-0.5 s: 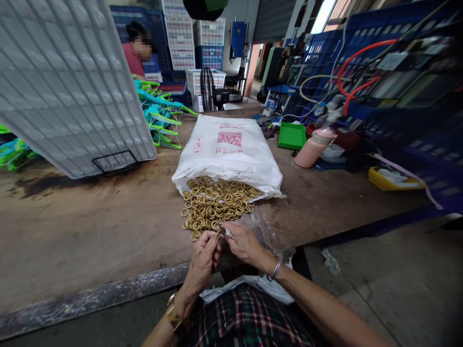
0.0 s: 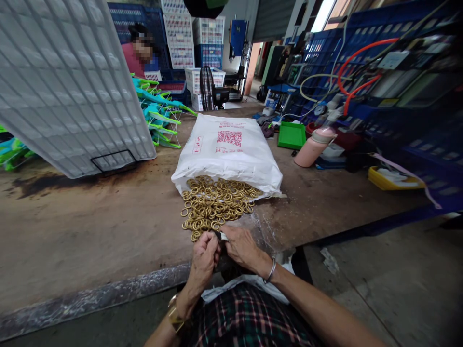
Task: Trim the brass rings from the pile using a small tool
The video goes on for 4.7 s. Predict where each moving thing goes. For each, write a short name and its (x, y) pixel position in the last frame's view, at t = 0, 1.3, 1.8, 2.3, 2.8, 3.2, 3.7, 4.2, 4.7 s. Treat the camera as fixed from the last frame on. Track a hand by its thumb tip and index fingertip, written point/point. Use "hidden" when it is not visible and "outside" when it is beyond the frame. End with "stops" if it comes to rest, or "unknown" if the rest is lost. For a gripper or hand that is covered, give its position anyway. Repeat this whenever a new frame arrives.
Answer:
small trimming knife: (222, 236) (216, 227) (222, 224) (228, 226) (234, 228) (237, 224) (239, 227) (231, 236) (226, 217)
bunch of brass rings: (216, 245) (202, 256) (205, 254) (212, 251) (218, 247) (224, 245) (226, 245) (227, 244) (217, 254)
left hand: (218, 234)/(216, 245) (204, 235)/(207, 238) (210, 233)/(209, 241) (219, 228)/(218, 237) (227, 234)/(226, 243) (230, 231)/(227, 238) (230, 230)/(227, 237) (230, 230)/(227, 242) (224, 233)/(222, 242)
right hand: (228, 239)/(221, 238) (215, 229)/(213, 223) (222, 226)/(219, 224) (220, 228)/(223, 231) (225, 231)/(229, 236) (229, 228)/(231, 234) (233, 227)/(232, 234) (237, 241)/(229, 238) (231, 222)/(225, 216)

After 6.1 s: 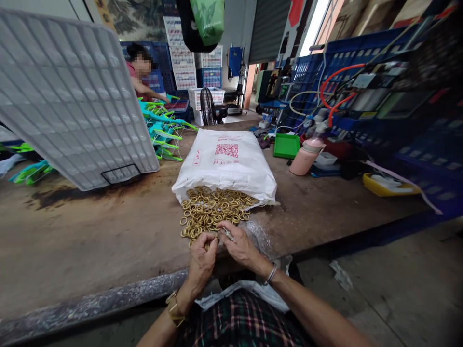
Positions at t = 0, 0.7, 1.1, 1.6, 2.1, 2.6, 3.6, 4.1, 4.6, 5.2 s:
small trimming knife: (227, 233) (230, 231) (225, 241) (228, 232) (215, 219) (222, 223) (221, 229) (218, 236) (222, 233) (215, 240)
bunch of brass rings: (208, 246) (217, 247) (217, 247) (218, 252) (205, 257) (203, 250) (205, 254) (203, 255) (202, 261) (185, 250)
left hand: (218, 238)/(218, 243) (219, 235)/(219, 243) (219, 236)/(217, 244) (220, 242)/(218, 251) (209, 238)/(210, 237) (206, 232)/(205, 238) (209, 238)/(209, 243) (206, 237)/(205, 243) (206, 239)/(205, 247) (189, 234)/(191, 233)
right hand: (219, 232)/(216, 231) (219, 231)/(220, 237) (227, 243)/(223, 246) (233, 236)/(229, 234) (221, 219)/(219, 217) (219, 225)/(215, 223) (212, 230)/(215, 237) (218, 238)/(215, 242) (226, 239)/(222, 238) (220, 243)/(216, 240)

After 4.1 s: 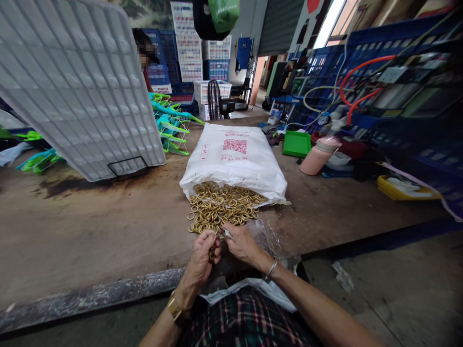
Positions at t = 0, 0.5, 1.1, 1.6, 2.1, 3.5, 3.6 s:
bunch of brass rings: (213, 252) (213, 258) (195, 246) (205, 249) (215, 245) (215, 247) (215, 248)
left hand: (216, 234)/(215, 239) (218, 236)/(215, 244) (198, 230)/(200, 228) (211, 232)/(210, 231) (217, 233)/(217, 238) (219, 235)/(218, 240) (220, 237)/(218, 243)

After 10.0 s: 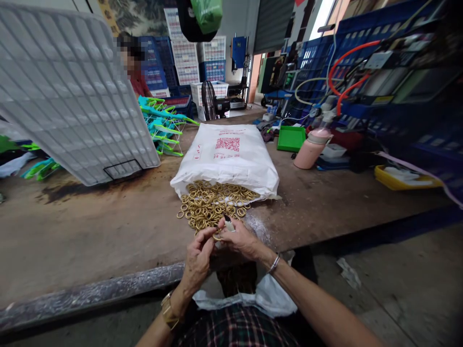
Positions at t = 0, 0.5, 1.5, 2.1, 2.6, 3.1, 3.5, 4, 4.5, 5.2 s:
small trimming knife: (229, 224) (228, 231) (229, 235) (221, 247) (220, 247) (220, 248) (220, 248) (219, 247) (223, 244) (220, 247)
brass ring: (218, 236) (217, 240) (214, 244) stops
left hand: (214, 237)/(217, 231) (214, 244)/(219, 242) (213, 244)/(215, 251) (213, 242)/(215, 250) (215, 243)/(216, 250) (215, 244)/(216, 252) stops
right hand: (218, 236)/(221, 228) (216, 234)/(221, 240) (221, 235)/(221, 243) (225, 250)/(219, 250) (227, 250)/(219, 248) (226, 249)/(220, 249) (227, 250)/(221, 249) (224, 249)/(219, 247) (229, 248)/(223, 246) (227, 251)/(221, 248)

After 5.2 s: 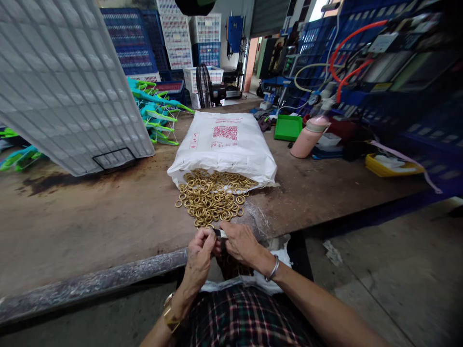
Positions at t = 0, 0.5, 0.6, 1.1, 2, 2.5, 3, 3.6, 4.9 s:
small trimming knife: (221, 233) (246, 209) (248, 207) (246, 208) (236, 219) (235, 217) (229, 229) (228, 229) (231, 206)
brass ring: (214, 232) (222, 239) (221, 240) (217, 250) hidden hidden hidden hidden (215, 247)
brass ring: hidden hidden hidden hidden (224, 225) (225, 226) (224, 225) (223, 225) (218, 242)
left hand: (215, 231)/(215, 240) (222, 236)/(222, 243) (221, 235)/(219, 241) (223, 228)/(221, 239) (226, 227)/(226, 236) (225, 225)/(225, 234) (223, 222)/(224, 232) (224, 223)/(223, 233) (219, 227)/(218, 236)
right hand: (227, 237)/(222, 234) (246, 211)/(242, 208) (246, 209)/(243, 205) (244, 211)/(240, 211) (224, 222)/(229, 229) (225, 217)/(227, 227) (233, 234)/(225, 233) (233, 234)/(225, 232) (236, 209)/(231, 207)

